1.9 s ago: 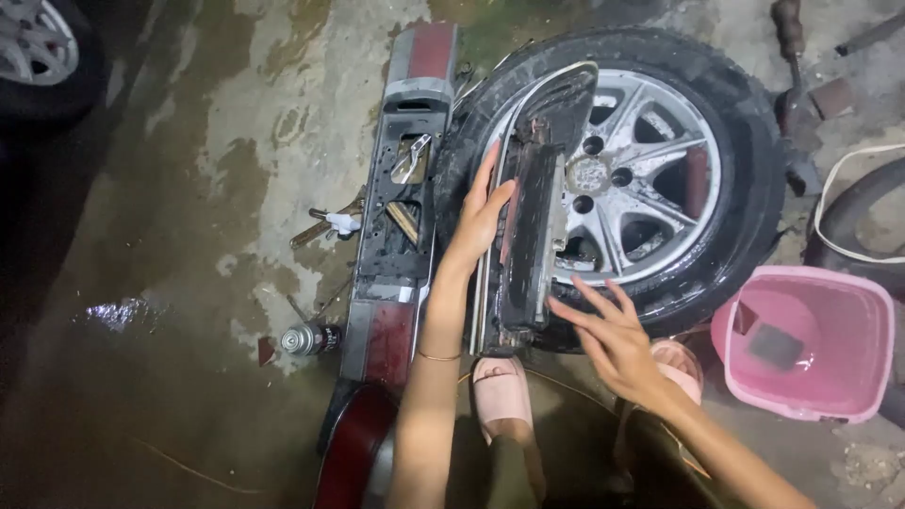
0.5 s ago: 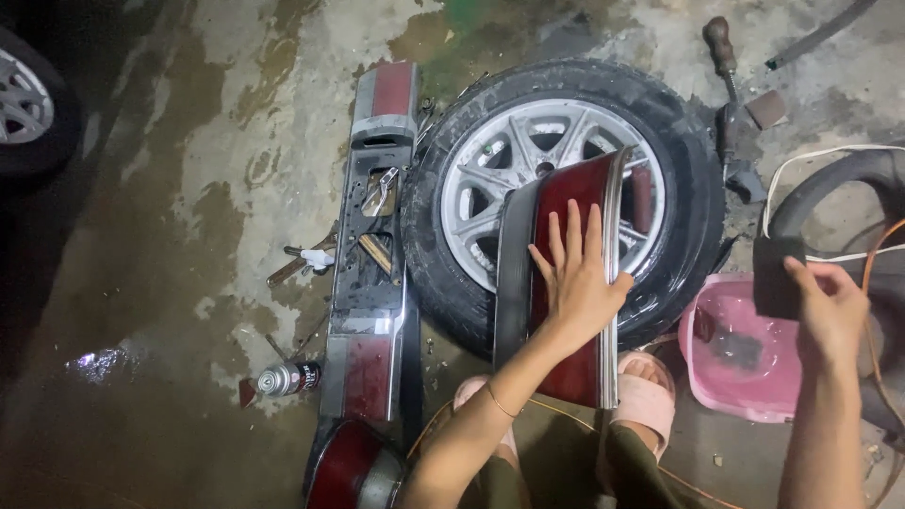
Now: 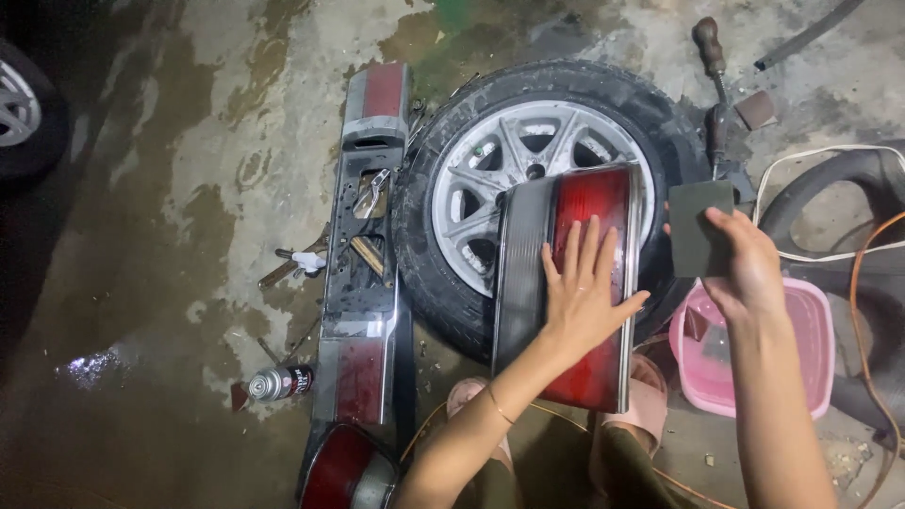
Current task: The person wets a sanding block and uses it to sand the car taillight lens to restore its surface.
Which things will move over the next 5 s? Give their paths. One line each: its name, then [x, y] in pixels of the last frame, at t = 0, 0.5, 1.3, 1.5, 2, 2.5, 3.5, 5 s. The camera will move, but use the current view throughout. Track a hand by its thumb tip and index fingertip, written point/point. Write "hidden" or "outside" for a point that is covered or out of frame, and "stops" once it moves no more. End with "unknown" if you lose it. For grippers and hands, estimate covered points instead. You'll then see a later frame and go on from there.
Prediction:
dark grey sanding block: [701, 229] [606, 366] hidden hidden hidden [588, 210] [591, 371] [593, 278]
left hand: [644, 298]/[610, 230] [550, 260]/[552, 227] [542, 260]/[551, 232] [556, 268]/[549, 232] [539, 256]/[546, 228] stops
right hand: [715, 216]/[701, 206] [559, 406]/[558, 343] [549, 299]/[561, 231] [541, 310]/[559, 236] [546, 329]/[559, 254] [569, 251]/[582, 192] [591, 446]/[571, 361] [608, 333]/[579, 268]

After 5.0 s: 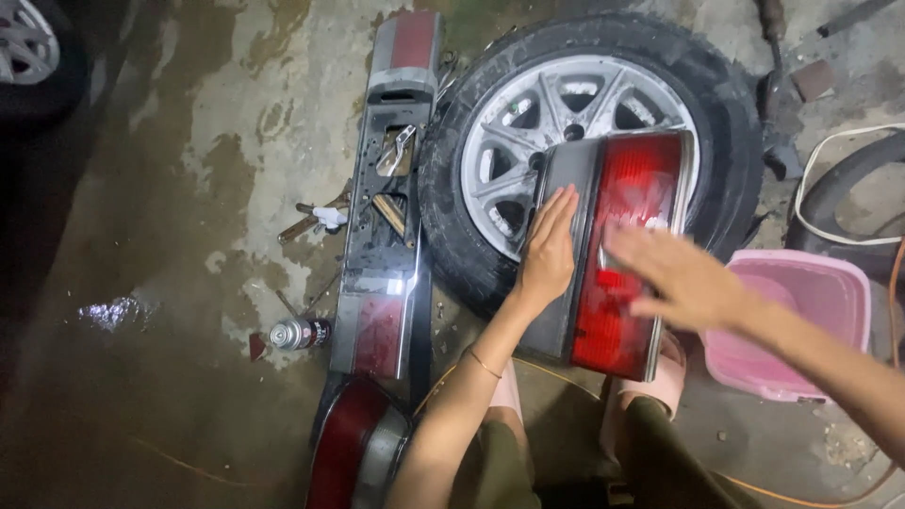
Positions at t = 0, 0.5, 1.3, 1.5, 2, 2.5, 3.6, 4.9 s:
dark grey sanding block: [626, 252] [605, 362] [624, 154] [628, 152] [637, 149] [629, 193] [628, 352] [676, 245]
left hand: [567, 232]/[576, 195] [563, 228]/[572, 192] [565, 231]/[572, 196] [567, 232]/[575, 199] [565, 224]/[576, 195] [564, 224]/[574, 195] [566, 224]/[577, 196] [608, 225]/[574, 188]
right hand: [634, 310]/[608, 241] [627, 444]/[581, 364] [621, 187]/[606, 141] [643, 123]/[635, 138] [626, 189]/[618, 133] [616, 249]/[606, 184] [611, 417]/[612, 342] [623, 282]/[681, 217]

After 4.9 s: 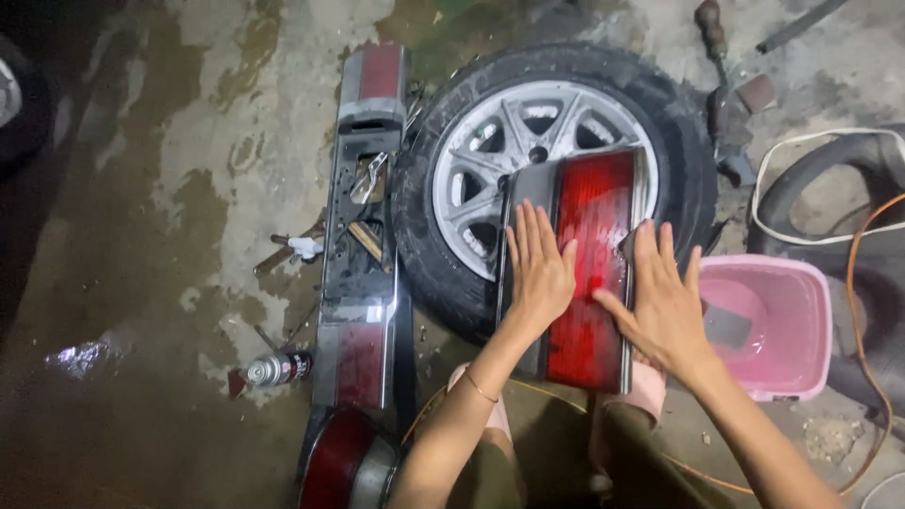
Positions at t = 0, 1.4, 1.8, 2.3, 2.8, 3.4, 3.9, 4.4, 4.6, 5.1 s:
dark grey sanding block: [639, 257] [656, 242] [646, 200] [654, 213] [647, 173] [641, 172] [637, 172] [649, 190] [644, 237] [666, 205]
right hand: [593, 296]/[642, 230] [647, 234]/[664, 218] [643, 228]/[645, 201] [643, 234]/[639, 195] [648, 196]/[645, 158] [637, 164]/[652, 141] [636, 192]/[643, 153] [648, 224]/[644, 188] [638, 271]/[632, 223] [658, 198]/[649, 196]

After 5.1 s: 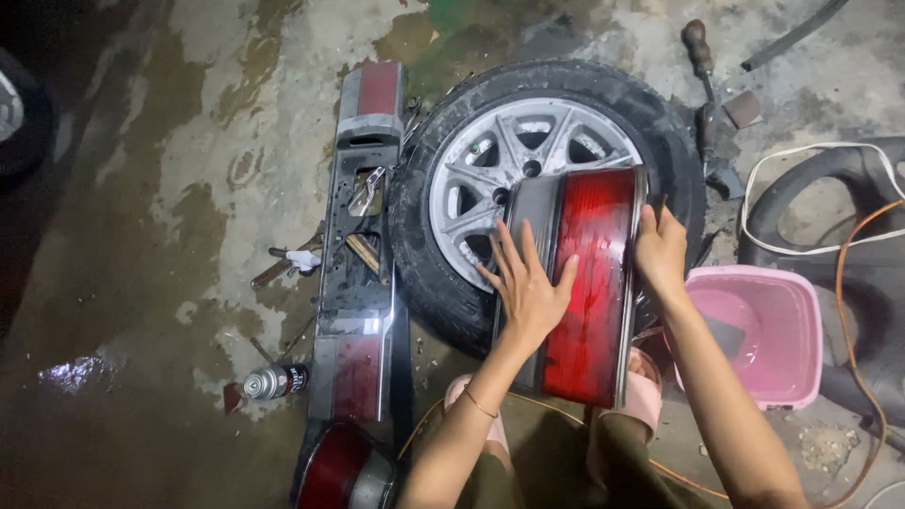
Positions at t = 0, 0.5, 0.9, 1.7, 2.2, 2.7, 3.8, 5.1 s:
red and grey car taillight: [570, 286] [555, 271] stops
dark grey sanding block: [655, 216] [610, 206] [606, 167] [605, 146] [606, 199] [625, 291] [595, 166] [730, 325]
left hand: [577, 259]/[527, 221] [550, 248]/[504, 220] [548, 246]/[501, 220] [547, 245]/[500, 219] [545, 245]/[498, 218] [546, 242]/[499, 215] [550, 245]/[502, 217] [549, 249]/[501, 220]
right hand: [647, 210]/[638, 208] [605, 233]/[604, 192] [604, 173]/[613, 132] [609, 155]/[606, 132] [606, 216]/[607, 182] [635, 313]/[628, 274] [599, 199]/[595, 145] [731, 327]/[739, 341]

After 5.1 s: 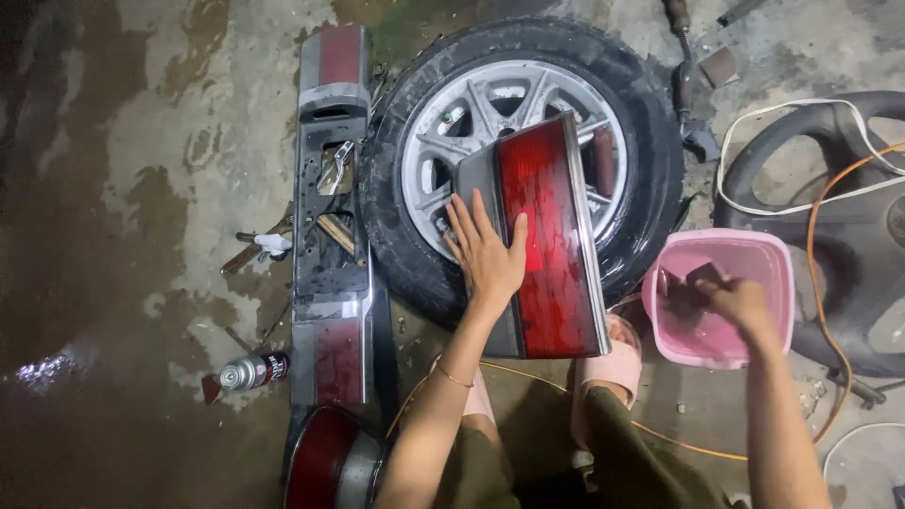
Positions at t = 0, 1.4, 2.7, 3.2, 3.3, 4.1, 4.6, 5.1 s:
dark grey sanding block: [703, 284] [568, 202] [573, 114] [603, 290] [601, 284] [599, 279] [612, 343] [593, 201]
right hand: [704, 286]/[711, 299] [570, 246]/[557, 186] [569, 135]/[573, 119] [618, 323]/[598, 272] [612, 314]/[595, 267] [604, 312]/[589, 263] [609, 378]/[598, 332] [588, 229]/[575, 188]

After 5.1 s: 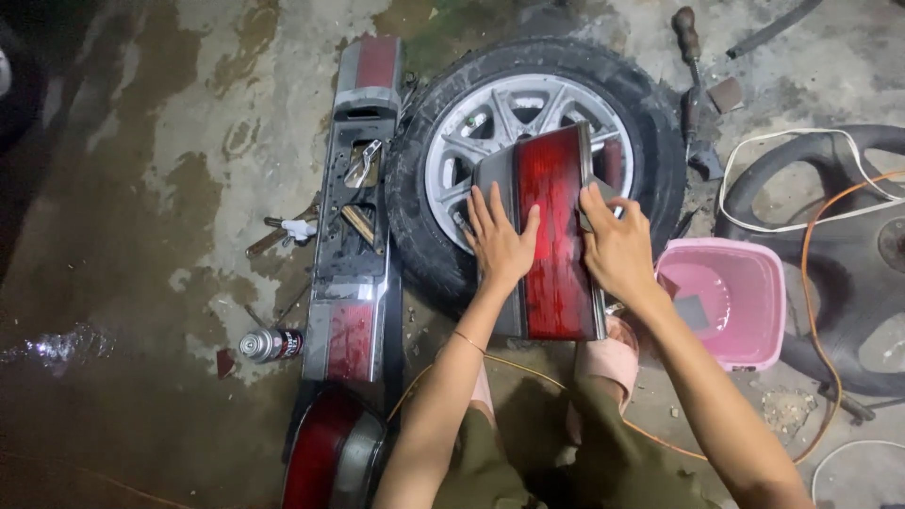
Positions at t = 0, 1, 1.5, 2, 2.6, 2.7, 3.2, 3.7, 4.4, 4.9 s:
dark grey sanding block: [598, 202] [592, 174] [590, 167] [588, 161] [591, 144] [592, 141] [590, 145] [588, 150] [598, 175] [594, 185]
right hand: [592, 228]/[582, 189] [589, 194]/[581, 163] [585, 126]/[601, 127] [601, 191]/[592, 167] [576, 135]/[592, 137] [583, 154]/[598, 149] [577, 142]/[598, 140] [593, 165]/[584, 140] [606, 197]/[589, 168] [596, 209]/[582, 173]

